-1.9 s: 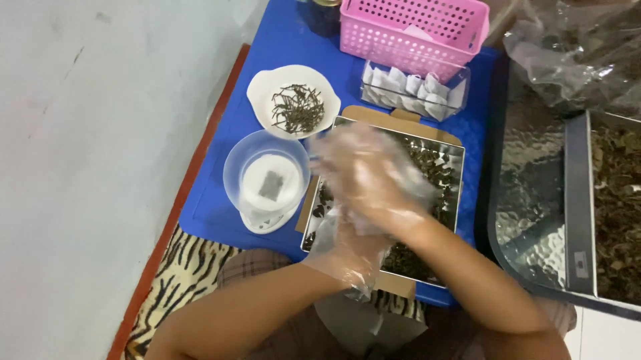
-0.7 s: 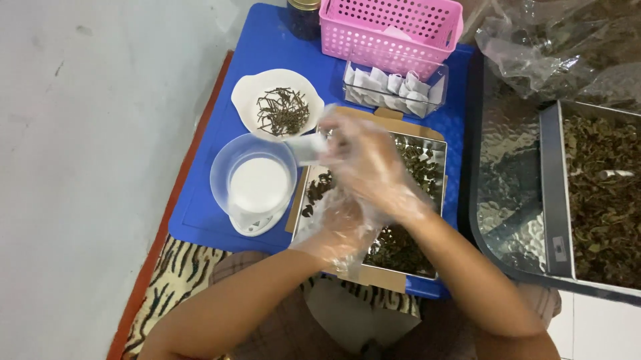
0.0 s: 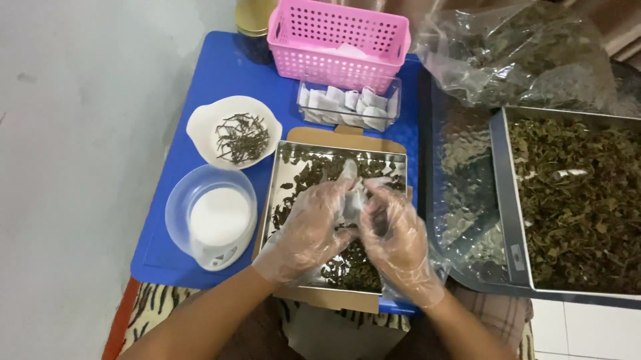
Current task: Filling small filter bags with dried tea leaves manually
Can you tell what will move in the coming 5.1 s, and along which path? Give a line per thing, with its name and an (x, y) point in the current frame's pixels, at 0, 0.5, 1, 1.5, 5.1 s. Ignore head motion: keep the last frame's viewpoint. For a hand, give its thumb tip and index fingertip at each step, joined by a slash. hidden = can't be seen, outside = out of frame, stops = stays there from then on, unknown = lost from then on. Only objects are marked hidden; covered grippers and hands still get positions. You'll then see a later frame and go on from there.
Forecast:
white filter tea bag: (354, 201) (354, 199) (356, 210) (351, 214) (325, 184)
left hand: (356, 234)/(353, 170) (344, 215)/(359, 173) (348, 209)/(360, 189) (351, 222)/(353, 211) (328, 187)/(327, 174)
right hand: (363, 210)/(369, 182) (366, 204)/(371, 181) (364, 213)/(369, 180) (370, 208)/(379, 202) (329, 212)/(335, 206)

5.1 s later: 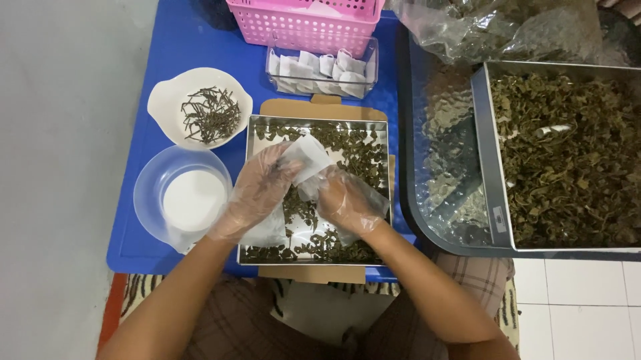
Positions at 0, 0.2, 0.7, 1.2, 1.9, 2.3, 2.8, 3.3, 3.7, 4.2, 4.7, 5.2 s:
white filter tea bag: (303, 160) (305, 159) (298, 151) (290, 145) (314, 180) (315, 182) (311, 178) (312, 176) (312, 176) (317, 178) stops
left hand: (307, 163)/(306, 149) (306, 165)/(307, 150) (296, 158)/(296, 147) (291, 150)/(291, 146) (300, 178)/(312, 168) (300, 189)/(318, 173) (303, 187)/(314, 170) (311, 188)/(316, 166) (309, 189)/(316, 166) (320, 190)/(322, 176) stops
right hand: (314, 189)/(320, 181) (315, 189)/(314, 182) (323, 191)/(323, 188) (327, 185)/(324, 170) (352, 171)/(359, 173) (356, 175)/(349, 183) (349, 181)/(353, 175) (337, 190)/(352, 164) (338, 186)/(351, 163) (332, 184)/(353, 164) (340, 181)/(351, 149) (342, 181)/(354, 142)

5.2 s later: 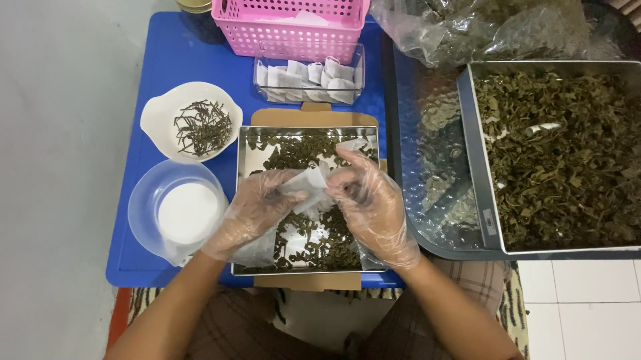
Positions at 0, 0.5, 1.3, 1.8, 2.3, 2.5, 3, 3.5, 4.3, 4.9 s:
white filter tea bag: (304, 187) (304, 190) (304, 188) (303, 187) (304, 190) (305, 190) (304, 189) (305, 189) (309, 201) (307, 203)
right hand: (327, 188)/(336, 150) (329, 197)/(327, 170) (332, 191)/(332, 152) (346, 177)/(343, 145) (316, 200)/(324, 194) (320, 198)/(327, 196) (323, 197)/(321, 188) (325, 196)/(325, 191) (328, 198)/(323, 196) (322, 197)/(326, 199)

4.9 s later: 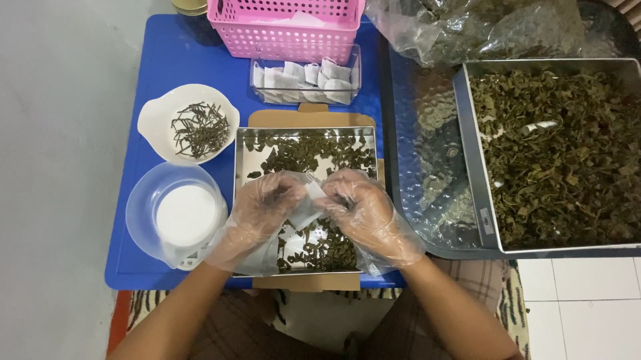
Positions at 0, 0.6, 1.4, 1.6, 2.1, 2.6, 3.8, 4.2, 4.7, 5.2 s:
white filter tea bag: (306, 203) (305, 191) (304, 192) (305, 189) (292, 177) (285, 166) (284, 167) (293, 175) (297, 183) (302, 187)
left hand: (304, 198)/(305, 187) (307, 206)/(303, 190) (306, 207)/(304, 194) (307, 206)/(308, 191) (293, 183)/(296, 175) (290, 177)/(285, 161) (292, 176)/(286, 168) (294, 183)/(293, 173) (302, 195)/(297, 183) (304, 199)/(300, 183)
right hand: (322, 196)/(326, 199) (324, 189)/(327, 192) (326, 190)/(324, 189) (322, 191)/(325, 191) (331, 178)/(336, 191) (311, 222)/(306, 217) (323, 194)/(321, 197) (333, 173)/(334, 171) (330, 181)/(338, 175) (321, 185)/(327, 179)

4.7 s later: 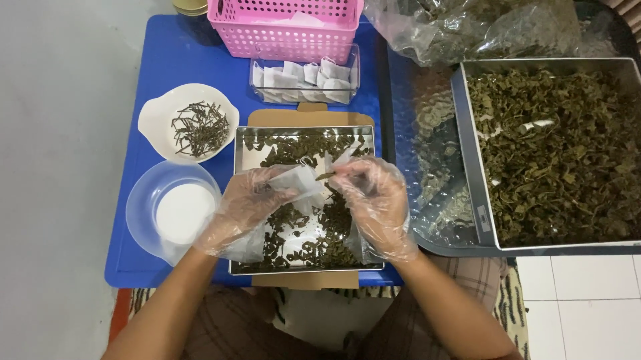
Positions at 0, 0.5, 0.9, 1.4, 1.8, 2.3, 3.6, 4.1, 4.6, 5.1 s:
white filter tea bag: (293, 182) (298, 186) (298, 188) (293, 186) (296, 187) (297, 186) (302, 201) (303, 199) (309, 190) (311, 190)
left hand: (298, 195)/(294, 182) (300, 198)/(297, 182) (299, 199)/(295, 182) (296, 196)/(290, 182) (302, 200)/(297, 184) (309, 201)/(303, 185) (305, 193)/(301, 184) (301, 189)/(297, 189) (305, 193)/(307, 191) (308, 195)/(300, 193)
right hand: (326, 180)/(334, 174) (317, 184)/(323, 178) (319, 187)/(323, 179) (317, 189)/(317, 182) (314, 196)/(319, 186) (314, 196)/(319, 181) (322, 197)/(312, 195) (323, 207)/(314, 199) (315, 200)/(323, 180) (312, 204)/(315, 172)

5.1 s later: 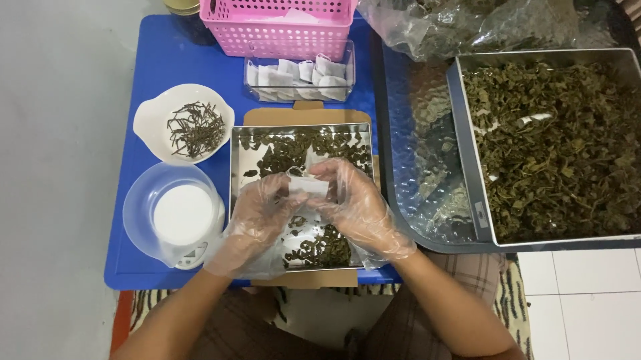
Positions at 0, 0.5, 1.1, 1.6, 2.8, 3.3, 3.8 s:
white filter tea bag: (307, 188) (313, 183) (309, 186) (309, 188) (306, 192) (305, 204) (301, 189)
left hand: (304, 193)/(297, 192) (313, 202)/(308, 187) (305, 205)/(308, 184) (299, 204)/(305, 184) (300, 198)/(304, 184) (291, 193)/(293, 193) (313, 203)/(307, 188)
right hand: (308, 202)/(311, 170) (309, 194)/(316, 158) (320, 184)/(320, 175) (314, 194)/(322, 183) (315, 192)/(318, 186) (318, 204)/(312, 203) (320, 191)/(320, 184)

